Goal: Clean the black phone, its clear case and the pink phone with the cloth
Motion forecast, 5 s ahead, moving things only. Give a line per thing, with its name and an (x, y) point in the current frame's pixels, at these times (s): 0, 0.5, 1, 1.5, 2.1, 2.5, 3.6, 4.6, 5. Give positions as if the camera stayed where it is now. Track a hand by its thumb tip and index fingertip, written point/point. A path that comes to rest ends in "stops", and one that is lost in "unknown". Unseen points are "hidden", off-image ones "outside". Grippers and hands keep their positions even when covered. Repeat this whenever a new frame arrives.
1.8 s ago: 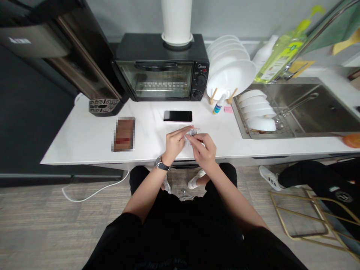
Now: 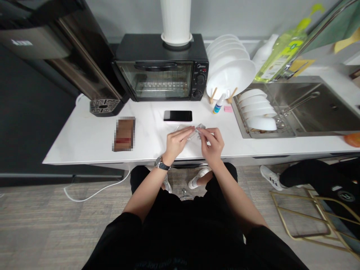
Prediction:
small gray cleaning cloth: (200, 130) (189, 137) (201, 130) (190, 139) (198, 134) (190, 138) (198, 129) (193, 140) (199, 141)
left hand: (189, 135)/(196, 130) (189, 135)/(196, 130) (190, 135)/(196, 131) (189, 135)/(196, 130) (190, 135)/(197, 131) (189, 136)/(197, 130) (189, 135)/(195, 130) (191, 138)/(198, 132) (189, 132)/(179, 120)
right hand: (202, 135)/(195, 130) (192, 143)/(185, 137) (204, 133)/(199, 128) (192, 144)/(185, 138) (200, 137)/(194, 132) (195, 142)/(188, 137) (202, 134)/(196, 124) (195, 146)/(189, 139) (201, 142)/(198, 139)

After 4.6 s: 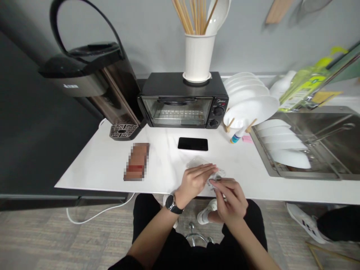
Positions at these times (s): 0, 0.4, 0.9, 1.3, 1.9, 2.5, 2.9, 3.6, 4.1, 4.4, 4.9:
clear phone case: (212, 177) (207, 169) (206, 175) (201, 169) (199, 176) (201, 174) (202, 171) (201, 174) (204, 171) (201, 174) (204, 170)
small gray cleaning cloth: (215, 182) (221, 181) (219, 176) (213, 171) (202, 167) (215, 169) (193, 181) (213, 162) (195, 188) (215, 169) (194, 181)
left hand: (211, 175)/(220, 170) (210, 170)/(199, 155) (200, 157)/(215, 165) (204, 167)/(204, 159) (199, 187)/(186, 161) (201, 189)/(187, 161) (196, 187)/(185, 161) (201, 189)/(186, 160) (196, 187)/(185, 162) (202, 189)/(188, 161) (198, 187)/(187, 162)
right hand: (216, 188)/(213, 183) (223, 182)/(219, 178) (215, 174)/(213, 171) (210, 170)/(206, 168) (201, 167)/(196, 166) (213, 168)/(209, 167) (193, 176)/(189, 177) (213, 161)/(207, 159) (194, 185)/(190, 187) (214, 167)/(209, 166) (193, 173)/(189, 174)

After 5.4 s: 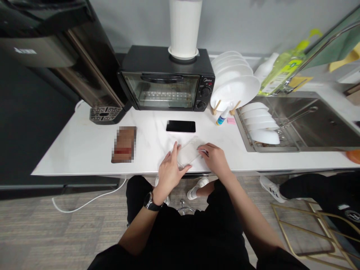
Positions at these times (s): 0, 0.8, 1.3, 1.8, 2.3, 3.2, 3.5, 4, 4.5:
small gray cleaning cloth: (202, 152) (185, 163) (198, 141) (186, 161) (198, 141) (201, 140) (182, 159) (205, 146) (183, 162)
right hand: (200, 151)/(196, 151) (184, 162)/(181, 164) (197, 140)/(193, 139) (187, 162)/(183, 163) (195, 140)/(192, 139) (201, 139)/(196, 139) (181, 155)/(177, 156) (204, 144)/(199, 144) (180, 159)/(176, 160)

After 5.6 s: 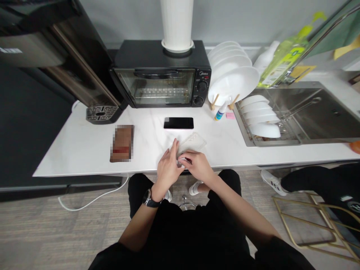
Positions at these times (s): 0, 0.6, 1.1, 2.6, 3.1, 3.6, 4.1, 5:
pink smartphone with black screen: (179, 123) (179, 123) (179, 123) (184, 118) (185, 124) (183, 120) (183, 123) (186, 126)
small gray cleaning cloth: (183, 161) (191, 141) (223, 139) (214, 133) (190, 114) (191, 118) (184, 116) (193, 111)
left hand: (182, 161)/(176, 138) (188, 162)/(177, 138) (178, 153)/(180, 148) (182, 108)/(193, 117) (183, 113)/(192, 117) (180, 110)/(190, 112) (183, 112)/(190, 114) (186, 113)/(195, 116)
right hand: (180, 160)/(177, 162) (188, 140)/(184, 140) (218, 138)/(217, 136) (209, 131)/(208, 130) (185, 111)/(181, 111) (190, 122)/(186, 123) (182, 115)/(178, 115) (190, 112)/(186, 111)

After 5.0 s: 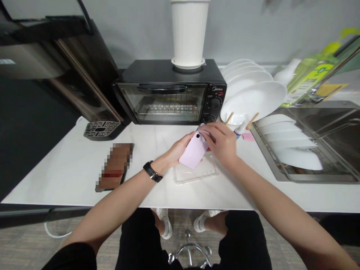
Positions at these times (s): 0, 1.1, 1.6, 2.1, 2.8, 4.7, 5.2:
pink smartphone with black screen: (195, 149) (196, 144) (193, 140) (195, 144) (198, 150) hidden (189, 137)
small gray cleaning cloth: (205, 132) (198, 143) (205, 135) (188, 150) (209, 134) (208, 133) (205, 143)
left hand: (195, 133)/(207, 137) (192, 132)/(204, 134) (187, 128)/(200, 128) unknown
right hand: (201, 132)/(196, 131) (196, 141)/(187, 138) (203, 135)/(196, 133) (188, 152)/(180, 152) (206, 132)/(199, 130) (206, 133)/(197, 131) (198, 142)/(192, 143)

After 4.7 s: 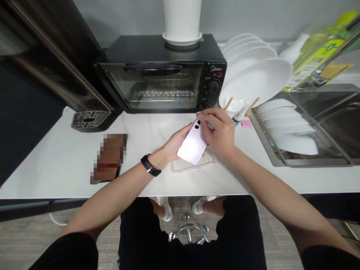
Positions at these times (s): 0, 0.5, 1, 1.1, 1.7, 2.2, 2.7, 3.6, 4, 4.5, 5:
pink smartphone with black screen: hidden (184, 125) (194, 133) (188, 128) (196, 139) (184, 124) (189, 123) (196, 122) (194, 125) (191, 126) (193, 129)
small gray cleaning cloth: (205, 120) (202, 130) (189, 140) (184, 148) (208, 120) (190, 139) (184, 140) (216, 113) (211, 116) (204, 123) (193, 136)
right hand: (203, 120)/(194, 118) (195, 130)/(188, 131) (186, 137)/(179, 136) (180, 148)/(175, 148) (204, 116)/(197, 115) (188, 140)/(181, 142) (185, 140)/(178, 141) (213, 110)/(206, 106) (206, 112)/(202, 111) (199, 120)/(194, 119) (190, 132)/(184, 131)

